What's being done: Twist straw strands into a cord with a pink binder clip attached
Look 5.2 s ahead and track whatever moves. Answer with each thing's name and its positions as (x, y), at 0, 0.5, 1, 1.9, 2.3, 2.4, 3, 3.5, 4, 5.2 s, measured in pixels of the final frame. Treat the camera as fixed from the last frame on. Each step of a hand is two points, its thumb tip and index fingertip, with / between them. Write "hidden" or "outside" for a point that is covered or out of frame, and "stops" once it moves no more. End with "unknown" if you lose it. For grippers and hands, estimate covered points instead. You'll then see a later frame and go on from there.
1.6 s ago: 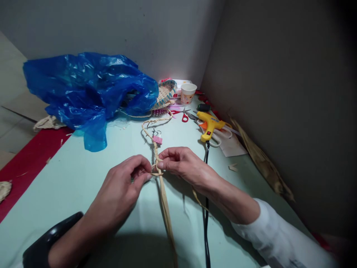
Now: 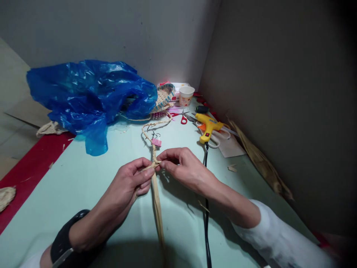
loose straw strand: (143, 173) (139, 191) hidden hidden hidden hidden hidden hidden hidden hidden
left hand: (159, 167)/(154, 172) (157, 167)/(153, 172) (158, 169)/(153, 176) (162, 169)/(160, 173) (163, 168)/(161, 174) (163, 167)/(161, 176) (165, 167)/(160, 171) (164, 164)/(160, 172) (163, 165)/(159, 169) (152, 171)/(154, 178)
right hand: (163, 165)/(156, 168) (156, 162)/(155, 166) (155, 164)/(157, 171) (160, 161)/(157, 168) (161, 161)/(160, 168) (163, 163)/(161, 170) (166, 167)/(164, 171) (171, 169)/(171, 174) (160, 193)/(156, 194) (161, 167)/(163, 182)

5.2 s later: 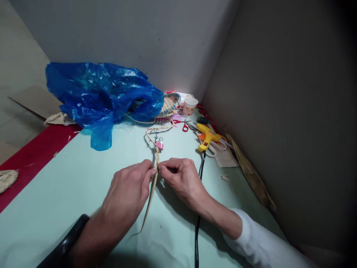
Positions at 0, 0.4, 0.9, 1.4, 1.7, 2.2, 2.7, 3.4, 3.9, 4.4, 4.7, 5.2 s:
left hand: (154, 170)/(154, 177) (158, 174)/(158, 184) (146, 189)/(157, 177) (147, 209)/(155, 191) (162, 168)/(160, 171) (163, 169)/(162, 171) (159, 173)/(157, 179) (160, 172)/(157, 172) (158, 173)/(154, 169) (154, 172)/(153, 173) (151, 174)/(150, 181) (151, 190)/(156, 183)
right hand: (162, 168)/(162, 181) (161, 171)/(163, 185) (159, 168)/(164, 184) (160, 170)/(156, 179) (161, 170)/(155, 180) (161, 172)/(153, 174) (166, 186)/(164, 186) (158, 173)/(157, 173) (161, 176)/(160, 189) (156, 173)/(153, 181) (157, 174)/(153, 182) (156, 175)/(154, 188)

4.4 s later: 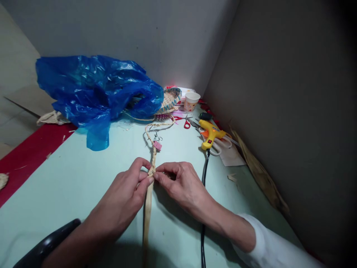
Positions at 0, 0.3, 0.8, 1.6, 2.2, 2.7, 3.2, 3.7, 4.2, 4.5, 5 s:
left hand: (154, 173)/(153, 174) (151, 176)/(150, 183) (151, 193)/(157, 185) (154, 170)/(153, 176) (159, 155)/(157, 161) (163, 163)/(158, 169) (162, 160)/(157, 171) (163, 169)/(161, 175) (163, 165)/(158, 174) (161, 162)/(159, 173) (161, 163)/(158, 171)
right hand: (157, 174)/(154, 183) (158, 175)/(153, 184) (156, 176)/(155, 191) (158, 175)/(160, 189) (161, 169)/(164, 183) (159, 170)/(164, 185) (155, 168)/(161, 184) (161, 168)/(158, 181) (159, 174)/(160, 184) stops

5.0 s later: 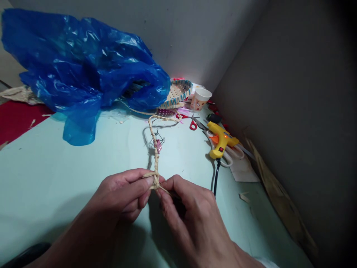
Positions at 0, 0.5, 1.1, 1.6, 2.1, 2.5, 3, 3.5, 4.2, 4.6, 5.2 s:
braided straw cord: (156, 165) (156, 168) (154, 176) (152, 174) (151, 176) (152, 179) (150, 172) (152, 178) (155, 176) (154, 176) (150, 178)
left hand: (164, 176)/(157, 186) (163, 184)/(153, 191) (158, 195)/(149, 205) (154, 201)/(152, 195) (157, 203)/(150, 196) (142, 204)/(131, 230) (134, 230)/(151, 213) (156, 201)/(158, 197) (157, 200)/(151, 207) (158, 202)/(147, 208) (155, 208)/(151, 205)
right hand: (160, 192)/(159, 204) (160, 193)/(160, 209) (168, 226)/(158, 226) (150, 237)/(150, 220) (150, 196)/(154, 223) (153, 195)/(160, 222) (146, 206)/(136, 220) (153, 206)/(141, 234) (162, 207)/(157, 198) (156, 235)/(150, 239) (152, 208)/(149, 219)

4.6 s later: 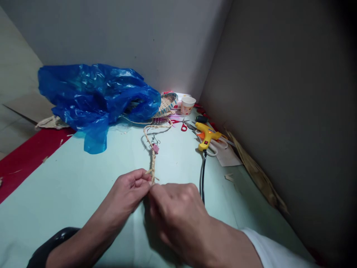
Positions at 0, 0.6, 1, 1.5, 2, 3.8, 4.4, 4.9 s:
left hand: (157, 182)/(150, 188) (155, 183)/(153, 185) (155, 185)/(151, 187) (151, 185)/(147, 181) (154, 198)/(150, 217) (155, 183)/(154, 192) (151, 186)/(146, 179) (150, 188)/(144, 208)
right hand: (157, 200)/(153, 204) (152, 182)/(151, 191) (152, 182)/(156, 201) (155, 182)/(159, 201) (155, 185)/(165, 200) (147, 223)/(147, 226) (150, 188)/(155, 205) (155, 189)/(166, 204)

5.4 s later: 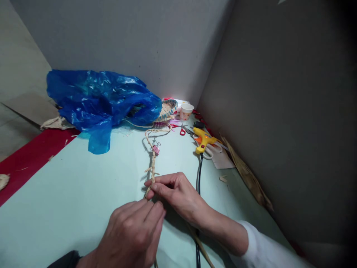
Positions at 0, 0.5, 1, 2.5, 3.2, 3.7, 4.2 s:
braided straw cord: (153, 167) (154, 167) (154, 167) (144, 156) (146, 140) (148, 137) (153, 136)
pink binder clip: (156, 150) (156, 150) (156, 150) (156, 143) (160, 137) (161, 137) (160, 140)
left hand: (156, 215)/(162, 220) (158, 181)/(155, 187) (157, 188)/(158, 194) (141, 173)/(138, 185) (139, 151)/(136, 159) (144, 147)/(141, 154) (156, 145)/(149, 152)
right hand: (150, 185)/(147, 199) (155, 187)/(152, 206) (166, 200)/(161, 196) (160, 142)/(159, 143) (162, 136)/(162, 138) (164, 136)/(166, 138) (161, 136)/(163, 139)

